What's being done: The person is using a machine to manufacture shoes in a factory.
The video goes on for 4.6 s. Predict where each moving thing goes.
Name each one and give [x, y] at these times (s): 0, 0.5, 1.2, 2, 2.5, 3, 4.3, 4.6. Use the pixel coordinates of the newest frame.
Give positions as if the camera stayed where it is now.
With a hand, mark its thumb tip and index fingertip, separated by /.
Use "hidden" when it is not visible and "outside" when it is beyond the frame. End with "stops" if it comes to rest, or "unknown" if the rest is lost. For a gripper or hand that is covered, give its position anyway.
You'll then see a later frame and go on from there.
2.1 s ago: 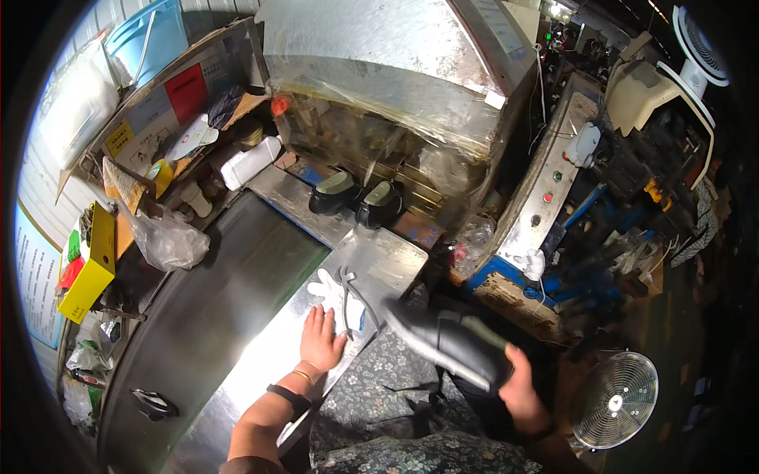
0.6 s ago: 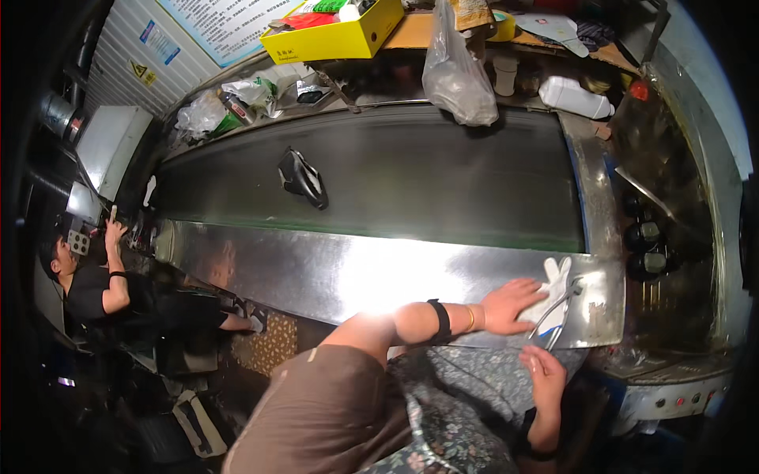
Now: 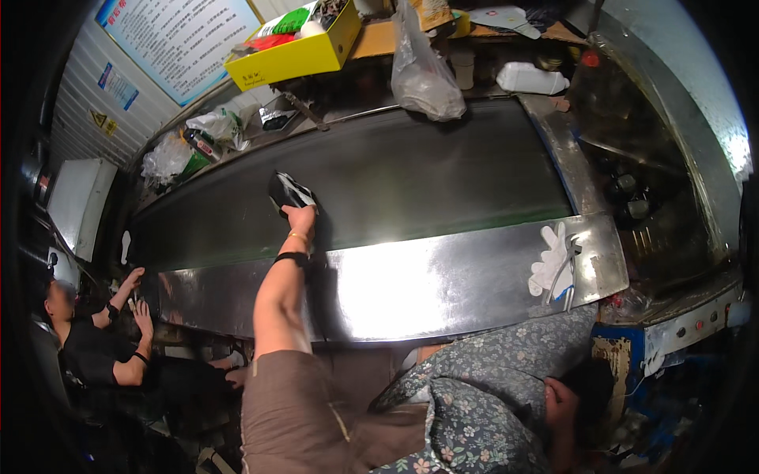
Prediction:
black shoe with white insole: [292, 194] [593, 340] [564, 397] [552, 388] [557, 374] [560, 372] hidden hidden
left hand: [313, 204]/[288, 207] [501, 367]/[516, 306] [563, 355]/[565, 315] [560, 334]/[556, 323] [540, 314]/[539, 326] [528, 351]/[517, 340] [535, 372]/[542, 365] [536, 371]/[542, 366]
right hand: [550, 391]/[548, 385] [619, 308]/[624, 285] [571, 344]/[576, 330] [549, 357]/[555, 356] [539, 365]/[553, 357] [540, 363]/[561, 356] unknown

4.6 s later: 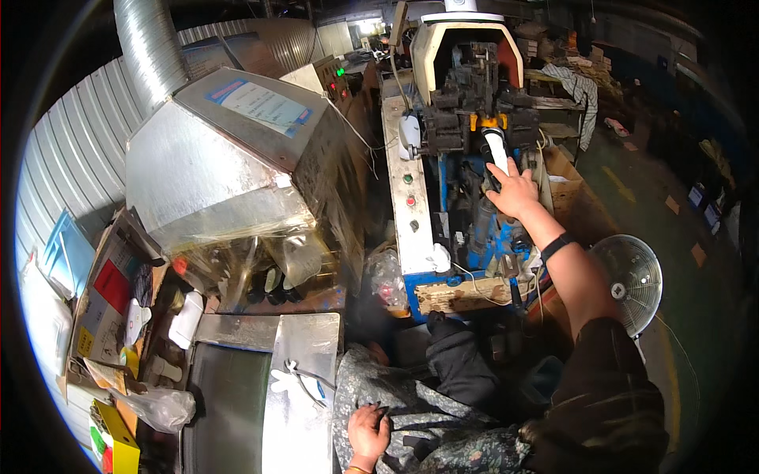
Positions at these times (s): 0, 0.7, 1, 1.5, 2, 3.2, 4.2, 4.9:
black shoe with white insole: [496, 154] [488, 134] [489, 128] [489, 125] [490, 127] [492, 126] [395, 299] [376, 400]
left hand: [386, 420]/[383, 414] [385, 419]/[382, 414] [386, 416]/[382, 411] [386, 417]/[383, 412] [386, 418]/[383, 412] [388, 418]/[385, 412] [360, 387]/[366, 368] [318, 402]/[300, 387]
right hand: [492, 195]/[491, 165] [483, 165]/[482, 141] [484, 159]/[482, 135] [486, 153]/[483, 130] [485, 153]/[484, 131] [490, 144]/[502, 121] [413, 371]/[431, 313] [406, 376]/[394, 377]

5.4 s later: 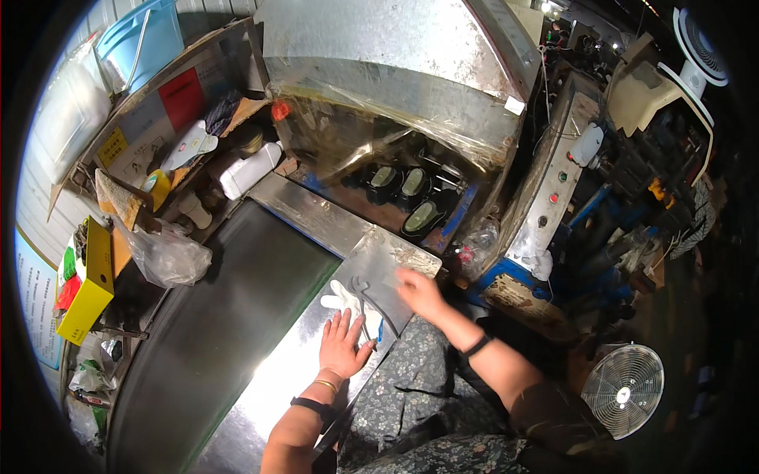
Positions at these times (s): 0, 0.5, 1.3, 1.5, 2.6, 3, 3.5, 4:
right hand: [399, 288]/[399, 274] [515, 345]/[520, 347] [571, 362]/[571, 356] [593, 334]/[602, 333] [582, 324]/[594, 318] [585, 336]/[583, 347] [579, 339]/[577, 347] [579, 337]/[580, 335]

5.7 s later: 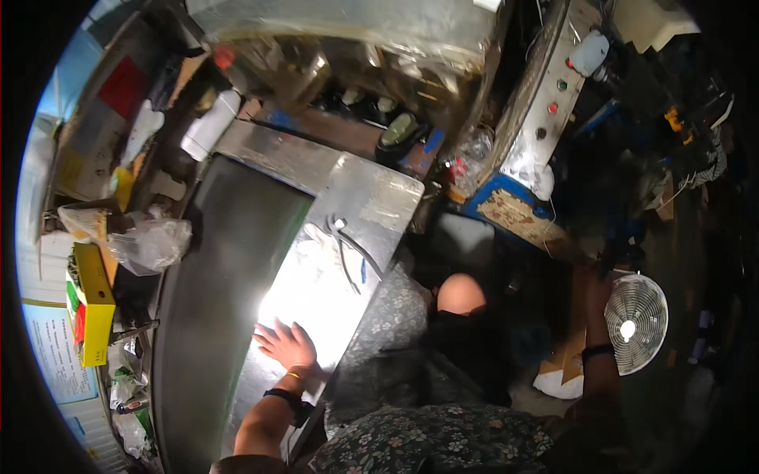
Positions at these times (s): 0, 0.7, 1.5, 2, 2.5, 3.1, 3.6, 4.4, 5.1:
black shoe with white insole: hidden hidden outside [234, 443] [237, 416] [380, 440] [420, 409] [415, 403] [403, 384]
left hand: [294, 327]/[270, 318] [303, 312]/[276, 302] [315, 357]/[298, 338] [227, 428]/[223, 434] [281, 414]/[242, 404] [376, 409]/[331, 364] [404, 351]/[383, 302] [395, 342]/[370, 306] [389, 345]/[380, 312]
right hand: [592, 264]/[601, 263] [593, 238]/[601, 237] [597, 233]/[609, 237] [599, 236]/[613, 236] [458, 303]/[455, 292] [363, 332]/[373, 307] [387, 340]/[383, 325] [386, 335]/[372, 314] [423, 352]/[423, 354]

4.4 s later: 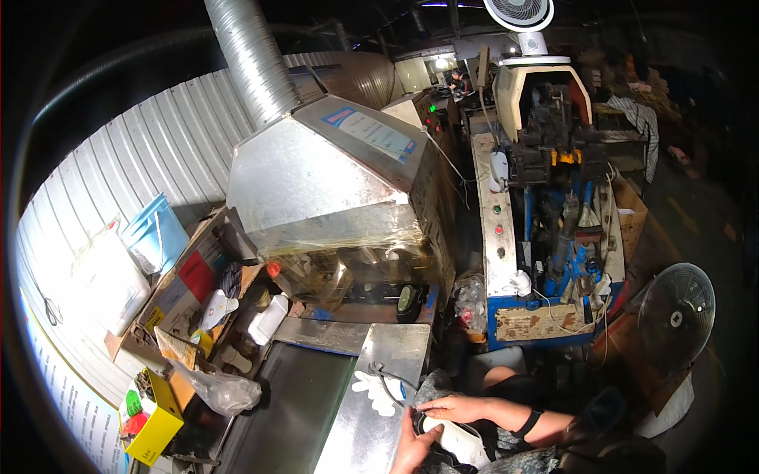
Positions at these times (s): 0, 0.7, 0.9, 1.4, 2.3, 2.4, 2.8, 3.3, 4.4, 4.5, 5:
black shoe with white insole: [455, 440] [444, 436] [447, 443] [446, 445] [425, 445] [420, 449] [417, 446] [486, 375] [580, 193] [581, 196] [578, 170]
left hand: [439, 426]/[415, 411] [433, 425]/[421, 407] [436, 428]/[426, 415] [435, 422]/[427, 410] [421, 431]/[409, 427] [399, 436]/[411, 428] [399, 439]/[416, 431] [458, 444]/[450, 420] [456, 428]/[455, 426] [454, 420]/[453, 418] [447, 435]/[448, 430]
right hand: [427, 415]/[413, 405] [465, 427]/[469, 431] [461, 415]/[465, 438] [464, 432]/[467, 423] [443, 435]/[449, 417] [438, 434]/[441, 420] [430, 425]/[431, 415] [516, 392]/[505, 359] [582, 227]/[582, 196] [580, 226]/[583, 196] [574, 198]/[573, 176]

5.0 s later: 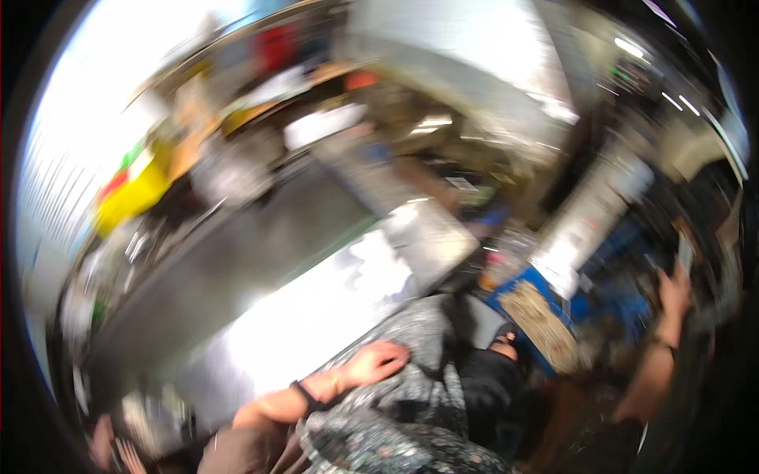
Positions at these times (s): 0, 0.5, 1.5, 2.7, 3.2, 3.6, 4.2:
black shoe with white insole: [681, 255] hidden hidden [658, 299] stops
black shoe with white insole: [170, 417] [170, 417] [234, 370] [418, 368] [414, 373] [409, 367] [397, 355]
left hand: [401, 365]/[406, 359] [174, 418]/[162, 432] [221, 410]/[211, 366] [418, 336]/[421, 315] [415, 345]/[414, 323] [399, 320]/[414, 308] [386, 345]/[380, 340]
right hand: [664, 273]/[679, 257] [619, 262]/[626, 245] [403, 367]/[397, 353] [451, 345]/[433, 355] [445, 353]/[431, 360] [418, 362]/[421, 346] [407, 346]/[421, 336]

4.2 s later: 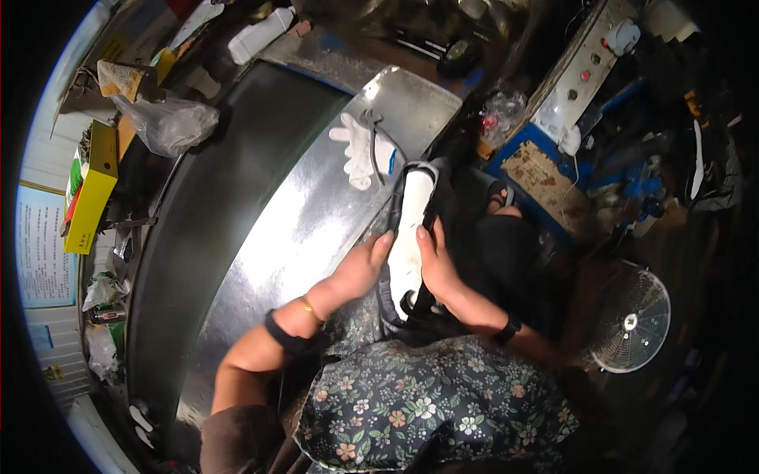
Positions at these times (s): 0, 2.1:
black shoe with white insole: [691, 164] [399, 246]
black shoe with white insole: [410, 243] [304, 194]
left hand: [395, 233]/[387, 230] [336, 261]/[322, 235]
right hand: [420, 229]/[431, 215] [462, 246]/[439, 229]

